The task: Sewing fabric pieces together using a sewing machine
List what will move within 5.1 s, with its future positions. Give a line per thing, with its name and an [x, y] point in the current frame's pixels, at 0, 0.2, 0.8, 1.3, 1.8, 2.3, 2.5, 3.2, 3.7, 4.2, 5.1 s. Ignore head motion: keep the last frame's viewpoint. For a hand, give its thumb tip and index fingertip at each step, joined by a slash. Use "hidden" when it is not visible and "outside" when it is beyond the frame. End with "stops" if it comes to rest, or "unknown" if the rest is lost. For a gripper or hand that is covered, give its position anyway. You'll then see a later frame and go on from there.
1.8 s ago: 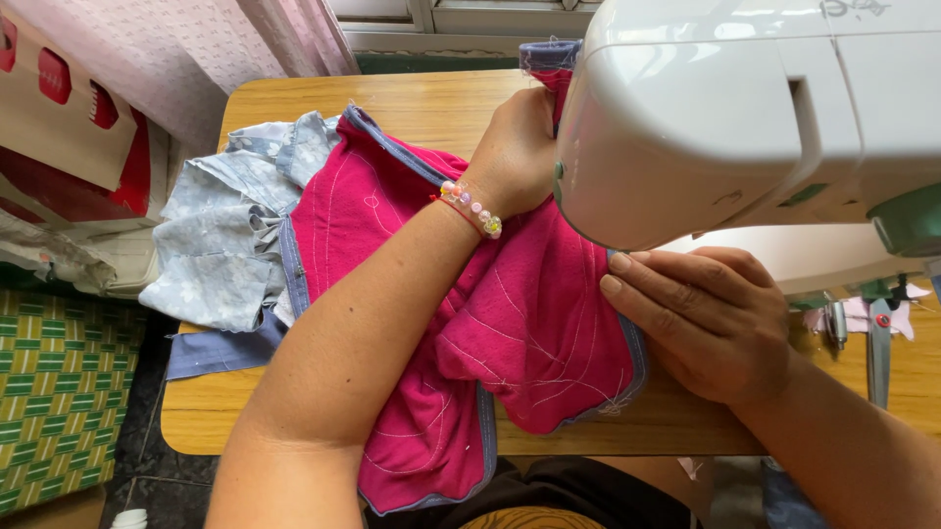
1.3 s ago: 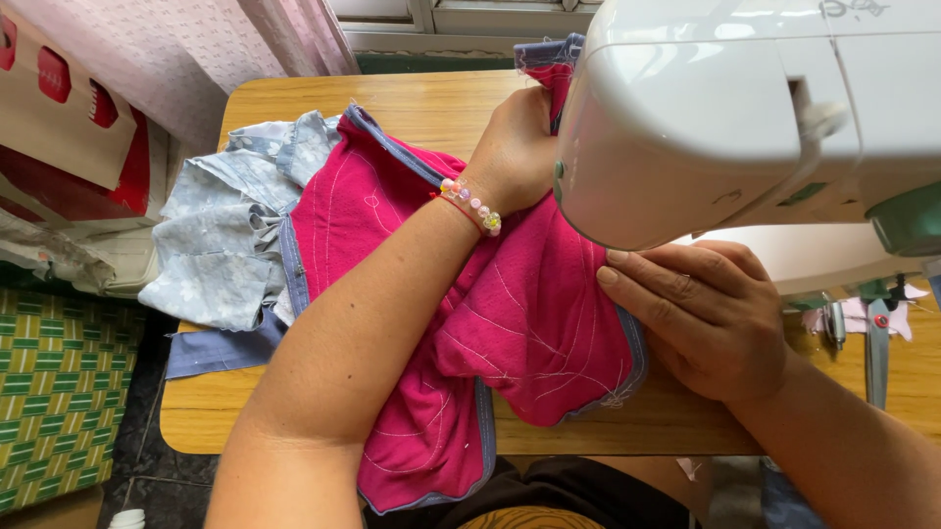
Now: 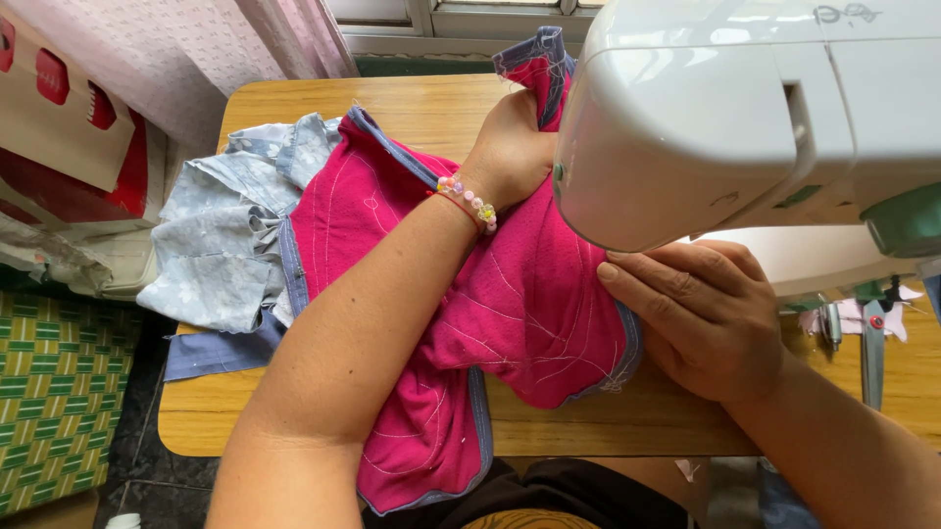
left hand: [593, 141]/[598, 120] [593, 139]/[594, 125] [580, 133]/[584, 128] [567, 171]/[552, 182] [568, 161]/[564, 165] [579, 161]/[561, 161] [580, 159]/[563, 160] [582, 143]/[584, 142] [560, 160]/[556, 162] [573, 161]/[569, 164] [577, 154]/[592, 150]

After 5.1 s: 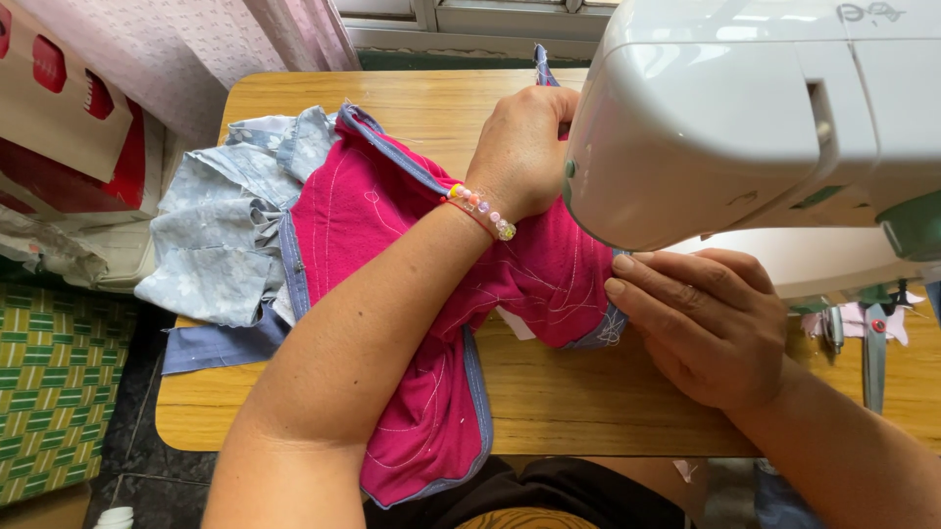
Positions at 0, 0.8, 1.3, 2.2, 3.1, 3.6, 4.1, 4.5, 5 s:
left hand: [584, 151]/[599, 148] [598, 157]/[570, 163] [592, 151]/[579, 158] [583, 147]/[552, 146] [604, 162]/[593, 162] [593, 154]/[568, 154] [597, 152]/[587, 148] [593, 147]/[581, 145] [592, 142]/[581, 140]
right hand: [643, 306]/[611, 285] [644, 286]/[611, 275] [643, 294]/[613, 280] [643, 297]/[613, 283] [617, 297]/[617, 270] [650, 295]/[614, 289] [649, 289]/[623, 281] [623, 295]/[608, 268] [648, 292]/[615, 286]

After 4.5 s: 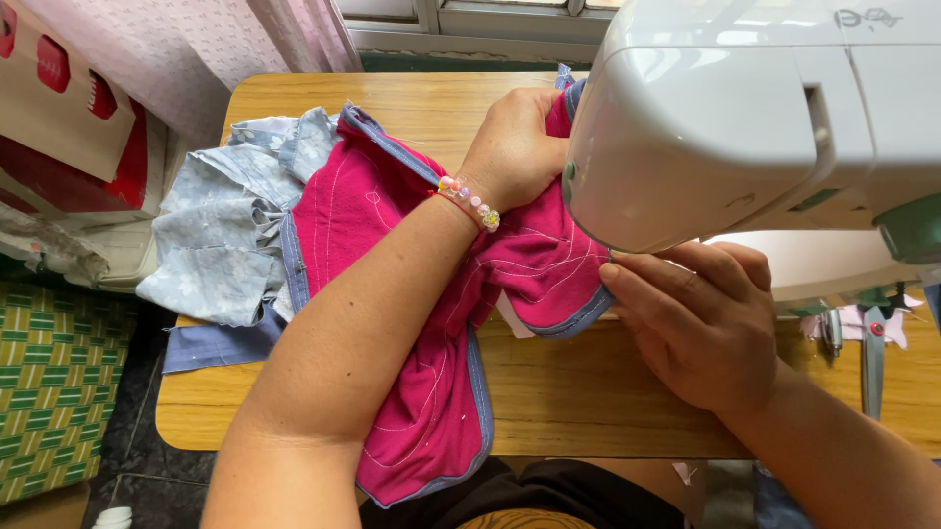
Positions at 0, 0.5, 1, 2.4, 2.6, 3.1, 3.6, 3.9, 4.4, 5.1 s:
pink garment with blue trim: [466, 281] [464, 281] [466, 280] [444, 329] [448, 304] [467, 299] [480, 301] [479, 302] [476, 299] [470, 297]
left hand: [592, 150]/[580, 148] [591, 145]/[580, 143] [586, 133]/[576, 138] [506, 171]/[510, 181] [568, 150]/[565, 172] [583, 166]/[567, 172] [575, 167]/[573, 161] [578, 161]/[569, 161] [576, 156]/[562, 159] [580, 164]/[584, 165]
right hand: [621, 297]/[607, 270] [647, 293]/[614, 288] [623, 296]/[621, 272] [632, 319]/[605, 300] [646, 318]/[610, 297] [643, 325]/[603, 294] [646, 312]/[607, 289] [642, 306]/[607, 283] [638, 312]/[607, 295] [627, 303]/[607, 287]

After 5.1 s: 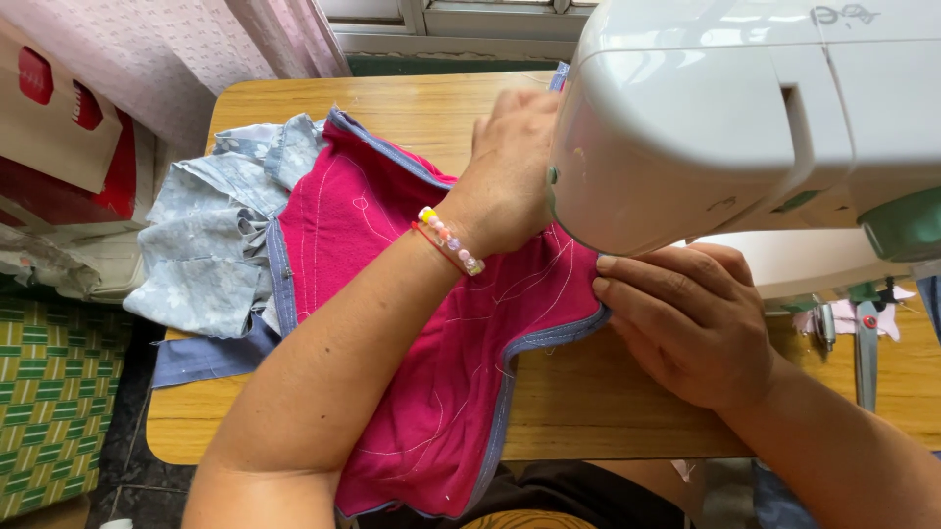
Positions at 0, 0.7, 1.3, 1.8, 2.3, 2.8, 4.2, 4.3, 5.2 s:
left hand: [568, 163]/[573, 164] [557, 170]/[552, 167] [554, 159]/[559, 161] [557, 149]/[563, 145] [556, 144]/[551, 147] [545, 144]/[549, 140] [548, 134]/[534, 138] [546, 134]/[533, 137] [541, 131]/[546, 129]
right hand: [617, 302]/[596, 287] [608, 305]/[596, 277] [610, 305]/[591, 286] [600, 305]/[596, 273] [599, 303]/[596, 274] [601, 305]/[594, 275] [607, 305]/[586, 283] [609, 304]/[586, 281] [579, 311]/[559, 299]

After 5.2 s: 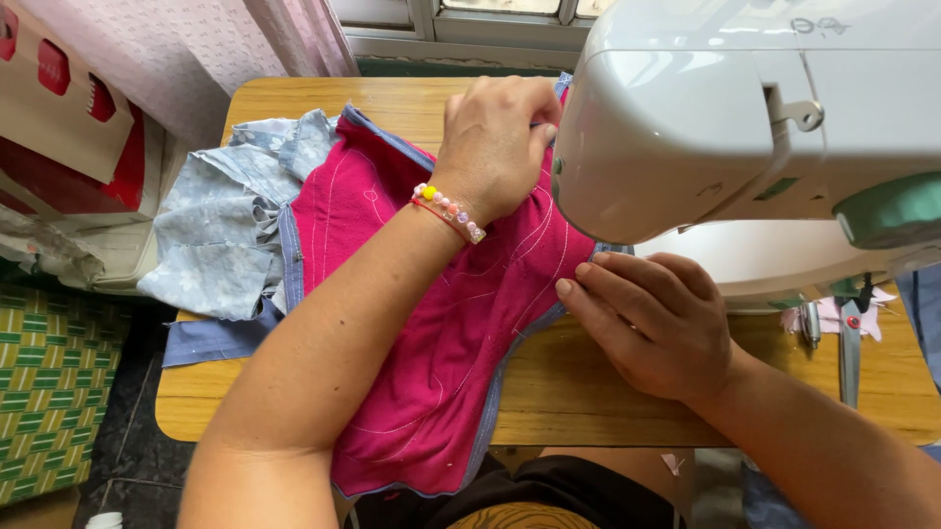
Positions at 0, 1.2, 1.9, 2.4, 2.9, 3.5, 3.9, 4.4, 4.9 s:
left hand: [546, 131]/[550, 130] [562, 160]/[559, 162] [564, 149]/[570, 150] [566, 142]/[564, 145] [562, 137]/[565, 138] [558, 162]/[560, 160] [563, 160]/[554, 163] [570, 153]/[563, 159] [572, 146]/[564, 151]
right hand: [579, 298]/[561, 287] [614, 304]/[585, 287] [603, 292]/[582, 279] [600, 310]/[573, 294] [615, 304]/[586, 285] [606, 296]/[589, 286] [615, 306]/[593, 294] [625, 305]/[590, 284] [606, 310]/[584, 292]

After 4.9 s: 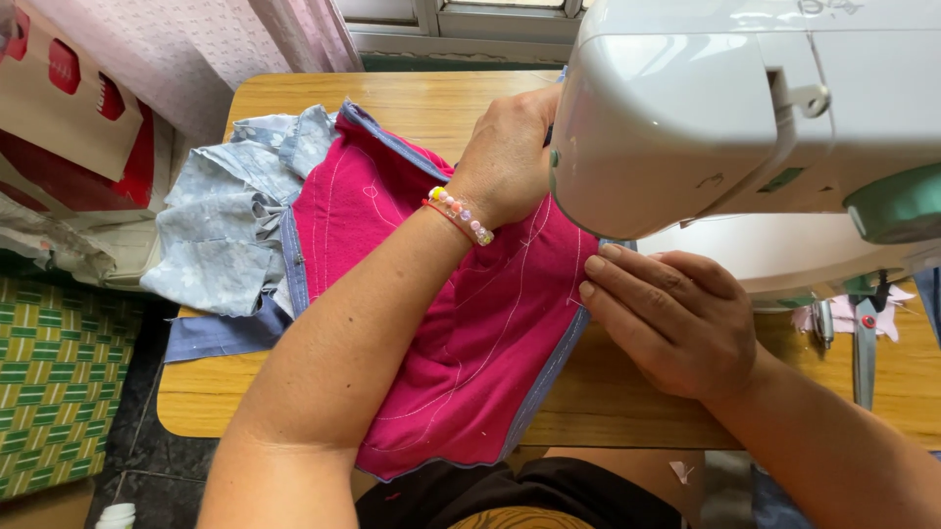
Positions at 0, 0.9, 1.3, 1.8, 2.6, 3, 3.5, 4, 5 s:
pink garment with blue trim: [457, 282] [457, 277] [454, 275] [461, 281] [463, 285] [465, 285] [471, 285] [471, 277] [480, 276]
left hand: [573, 140]/[564, 145] [571, 134]/[558, 136] [569, 156]/[575, 169] [561, 156]/[565, 168] [553, 155]/[566, 158] [551, 157]/[573, 147] [555, 157]/[569, 153] [558, 141]/[568, 133] [590, 132]/[588, 103]
right hand: [605, 308]/[582, 289] [608, 306]/[587, 293] [607, 298]/[588, 287] [603, 305]/[585, 299] [610, 300]/[586, 281] [615, 311]/[588, 294] [612, 298]/[598, 288] [613, 297]/[592, 271] [624, 298]/[602, 282]

